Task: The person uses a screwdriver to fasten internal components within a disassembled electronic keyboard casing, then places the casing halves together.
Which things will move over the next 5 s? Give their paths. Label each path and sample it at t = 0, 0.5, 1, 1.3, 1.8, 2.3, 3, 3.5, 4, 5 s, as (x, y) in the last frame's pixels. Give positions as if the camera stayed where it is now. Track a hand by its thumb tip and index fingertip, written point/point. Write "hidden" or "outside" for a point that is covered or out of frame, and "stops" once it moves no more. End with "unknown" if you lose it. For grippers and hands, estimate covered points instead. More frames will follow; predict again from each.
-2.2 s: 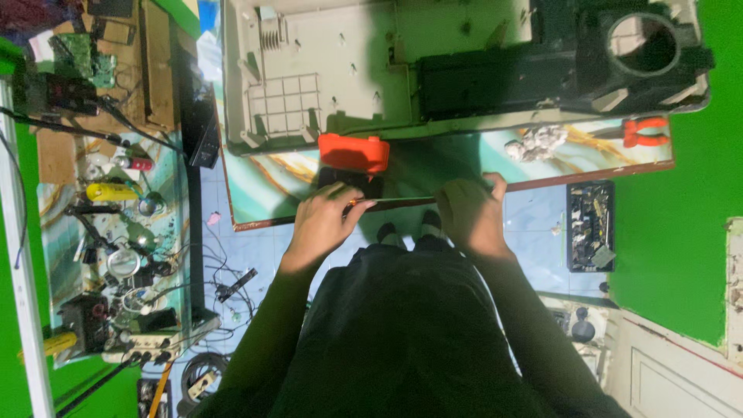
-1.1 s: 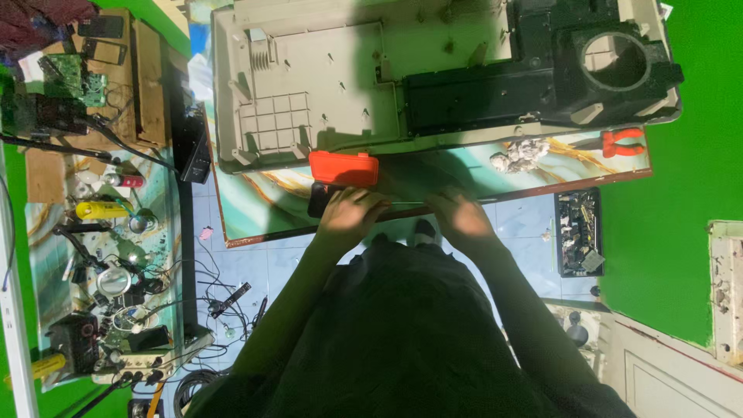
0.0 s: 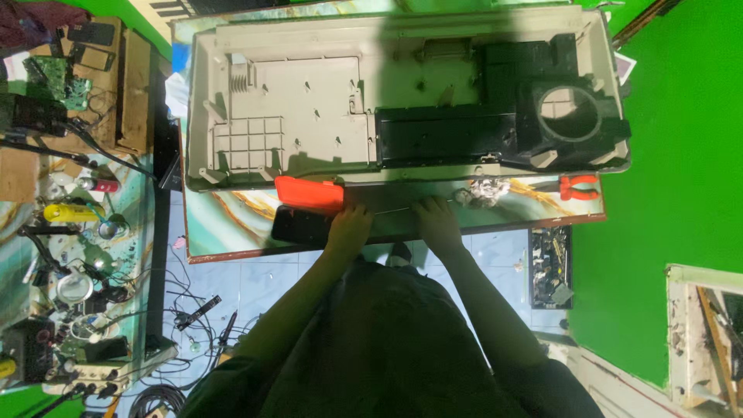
left hand: (367, 223)/(366, 218) (363, 224)/(366, 213) (385, 204)/(380, 188) (387, 174)/(376, 145) (395, 145)/(385, 112) (394, 148)/(372, 139) (395, 148)/(368, 148) (391, 150)/(364, 148) (478, 159)/(465, 142) (521, 182)/(520, 161)
right hand: (423, 218)/(415, 206) (430, 225)/(421, 208) (453, 209)/(454, 189) (464, 178)/(468, 157) (476, 144)/(482, 122) (523, 140)/(538, 146) (516, 144)/(528, 156) (515, 140)/(528, 152) (561, 146)/(589, 128) (565, 143)/(575, 127)

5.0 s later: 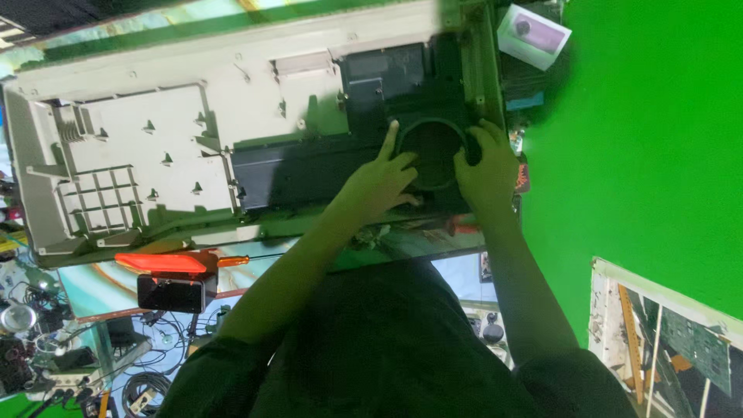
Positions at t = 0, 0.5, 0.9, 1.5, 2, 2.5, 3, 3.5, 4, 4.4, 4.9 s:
left hand: (412, 201)/(411, 174) (335, 153)/(306, 125) (304, 156)/(287, 132) (285, 153)/(264, 132) (285, 152)/(263, 130) (283, 150)/(256, 127) (268, 173)/(241, 169) (277, 175)/(246, 169) (272, 178)/(248, 181) (285, 197)/(263, 166) (175, 200)/(169, 181)
right hand: (462, 148)/(473, 126) (387, 154)/(391, 128) (324, 158)/(327, 122) (323, 149)/(330, 120) (325, 146)/(335, 119) (325, 149)/(333, 115) (413, 141)/(442, 129) (397, 145)/(416, 153) (394, 148)/(413, 145) (380, 166)/(393, 130) (361, 200)/(384, 158)

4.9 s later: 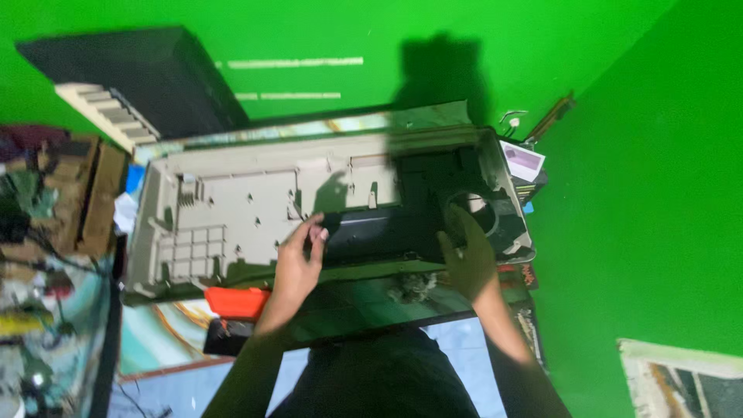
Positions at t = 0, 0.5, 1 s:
left hand: (325, 234)/(321, 224) (302, 264)/(300, 239) (344, 289)/(358, 252)
right hand: (443, 236)/(458, 211) (415, 309)/(428, 282) (447, 386)/(481, 362)

